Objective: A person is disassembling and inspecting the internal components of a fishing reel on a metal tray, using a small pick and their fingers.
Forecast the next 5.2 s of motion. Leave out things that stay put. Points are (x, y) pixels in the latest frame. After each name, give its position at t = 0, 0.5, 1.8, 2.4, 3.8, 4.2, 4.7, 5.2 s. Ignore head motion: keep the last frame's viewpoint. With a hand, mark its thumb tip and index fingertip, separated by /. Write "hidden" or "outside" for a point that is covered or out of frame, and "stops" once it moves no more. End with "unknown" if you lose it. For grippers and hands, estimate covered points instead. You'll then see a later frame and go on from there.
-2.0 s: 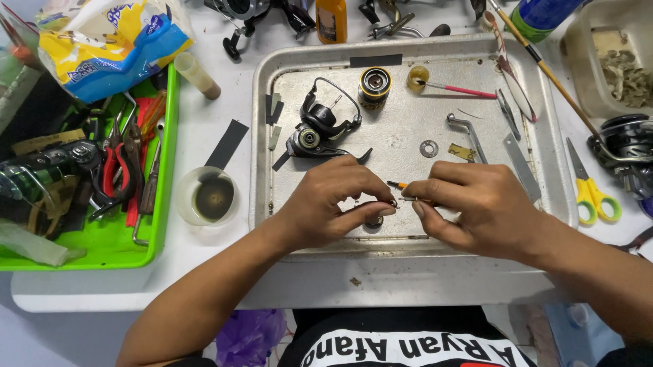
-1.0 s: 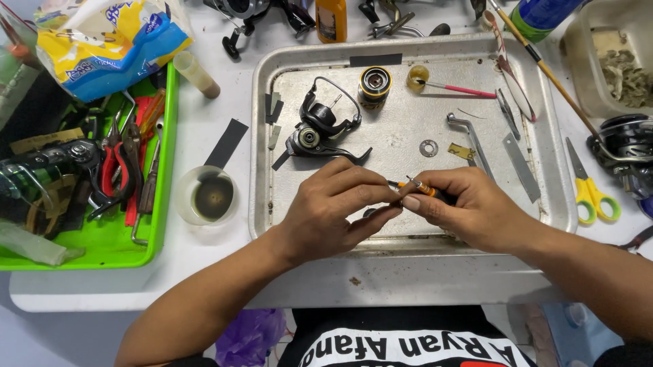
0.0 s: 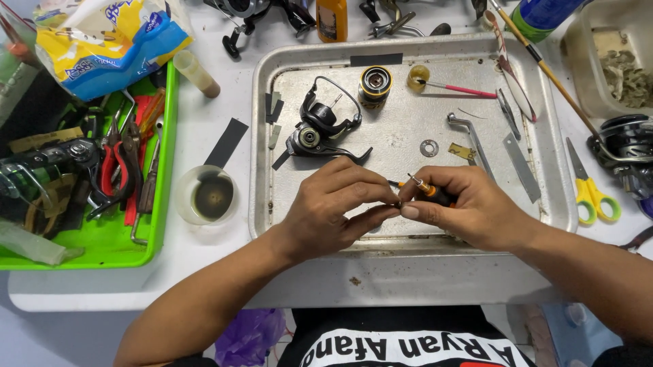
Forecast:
black and orange screwdriver: (432, 191) (440, 217) (403, 193) (425, 170) (440, 203) (440, 201) (446, 166) (447, 153)
small metal bushing: hidden (385, 190) (385, 190) (401, 189) (401, 211) (402, 207) (409, 164) (411, 170)
left hand: (401, 205)/(400, 200) (365, 182)/(373, 181) (350, 204)/(348, 197) (377, 201)/(371, 182) (399, 205)/(398, 205) (398, 203)/(397, 203) (371, 179)/(368, 173) (352, 185)/(320, 185)
right hand: (402, 206)/(401, 204) (420, 236)/(452, 234) (400, 194)/(380, 182) (405, 189)/(402, 192) (407, 216)/(403, 198) (406, 212)/(402, 196) (418, 176)/(411, 157) (424, 164)/(427, 148)

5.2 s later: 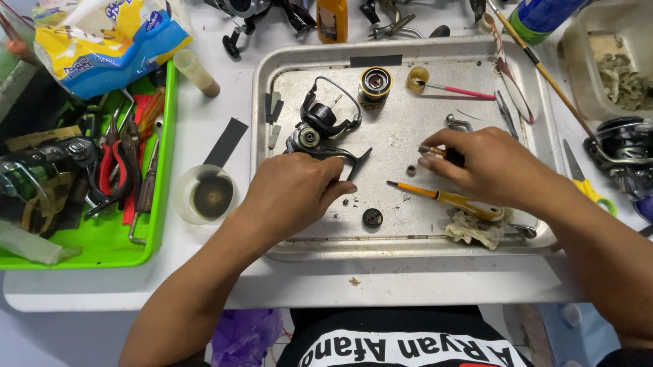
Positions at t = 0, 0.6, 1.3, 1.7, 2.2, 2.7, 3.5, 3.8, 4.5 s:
black and orange screwdriver: (447, 154) (485, 143) (487, 156) (488, 166) stops
clear plastic cup of solvent: (205, 194) (205, 194) (205, 194) (205, 194) (205, 194) (211, 202) (221, 207) (221, 208) (258, 215)
round black clutch ring: (372, 218) (372, 218) (372, 218) (372, 220) (383, 210) (400, 207) (413, 206) hidden hidden
left hand: (352, 185)/(321, 185) (284, 184)/(277, 121) (236, 230)/(197, 150) (234, 224)/(187, 144) (232, 223)/(196, 146) (230, 226)/(200, 152) (207, 186)/(204, 169) (206, 186)/(209, 178) (244, 182)/(243, 174)
right hand: (424, 165)/(427, 149) (471, 158)/(492, 136) (442, 155)/(462, 123) (378, 233)/(370, 205) (384, 224)/(378, 200) (402, 222)/(396, 196) (414, 217)/(409, 195) (391, 208)/(389, 190) (362, 193)/(361, 189)

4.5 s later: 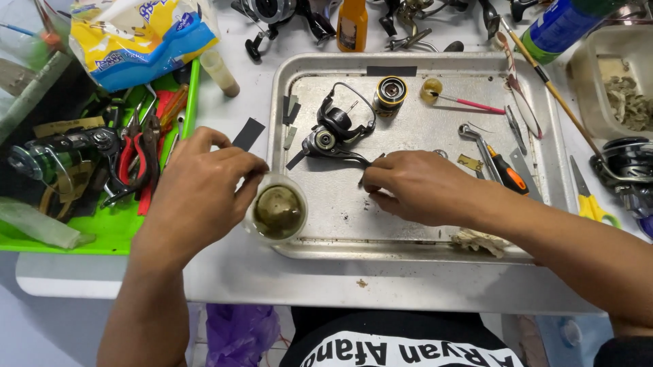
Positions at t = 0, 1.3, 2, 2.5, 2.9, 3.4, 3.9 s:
clear plastic cup of solvent: (276, 209) (325, 189) (354, 200) (385, 202) stops
small metal bushing: (421, 177) (421, 177) (421, 177) (421, 177) (421, 177) (421, 176) (394, 198)
left hand: (262, 177)/(261, 170) (313, 153)/(308, 161) (336, 172)/(338, 170) (372, 177)/(365, 178) (371, 179)/(372, 171) (374, 179)/(367, 174) (375, 178)/(364, 171)
right hand: (373, 195)/(372, 191) (368, 209)/(374, 209) (416, 239)/(403, 230) (406, 210)/(410, 202) (430, 171)/(434, 164) (425, 185)/(426, 175) (415, 204)/(403, 182)

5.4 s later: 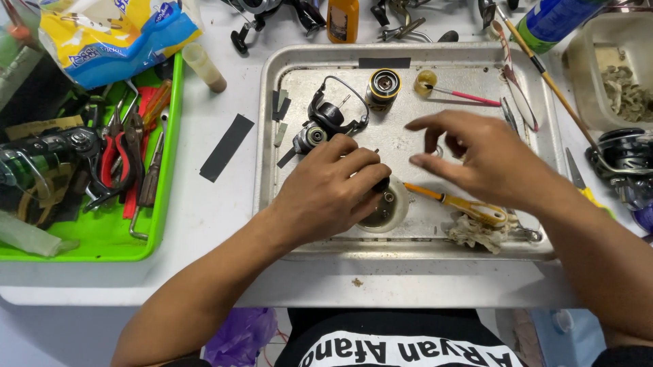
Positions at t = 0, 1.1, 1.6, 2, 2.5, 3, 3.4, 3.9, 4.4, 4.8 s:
round black clutch ring: (381, 185) (364, 198) (363, 197) (363, 195) (370, 200) (369, 202) (370, 202) (371, 202) (387, 191) (385, 188)
flat metal washer: (436, 152) (406, 183) hidden hidden hidden hidden hidden hidden hidden hidden
left hand: (384, 188)/(385, 171) (375, 174)/(365, 162) (355, 164)/(346, 148) (342, 163)/(327, 161) (340, 195)/(342, 174) (345, 214)/(334, 187) (345, 214)/(335, 189) (346, 212)/(331, 191) (385, 202)/(388, 180) (382, 198)/(389, 175)
right hand: (413, 165)/(405, 133) (408, 199)/(405, 167) (371, 218)/(376, 209) (405, 179)/(411, 172) (380, 193)/(376, 188) (370, 195)/(366, 187) (369, 193)/(363, 186) (372, 193)/(365, 187) (390, 185)/(389, 190) (396, 171)/(392, 180)

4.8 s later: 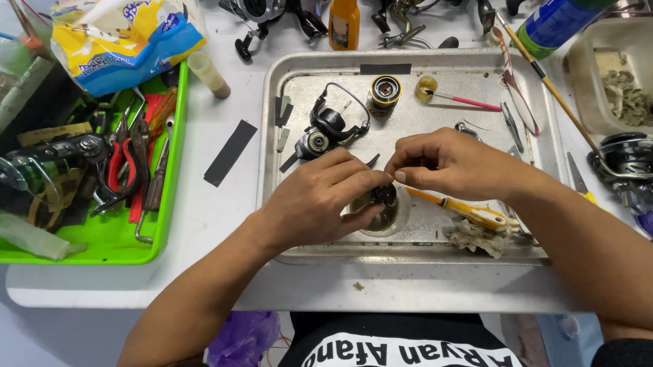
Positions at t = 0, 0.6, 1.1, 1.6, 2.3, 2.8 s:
round black clutch ring: (384, 194) (379, 190) (378, 193) (375, 191) (367, 196) (366, 195)
long wooden-handled paintbrush: (546, 83) (546, 83) (546, 83) (546, 83) (546, 83) (532, 60)
left hand: (382, 204)/(389, 180) (380, 201)/(390, 173) (375, 203)/(389, 179) (373, 203)/(378, 185) (371, 207)/(367, 189) (368, 210)/(368, 186)
right hand: (396, 176)/(392, 186) (388, 187)/(393, 192) (388, 192)/(393, 193) (395, 201)/(399, 188) (419, 181)/(425, 165) (503, 79)/(525, 86)

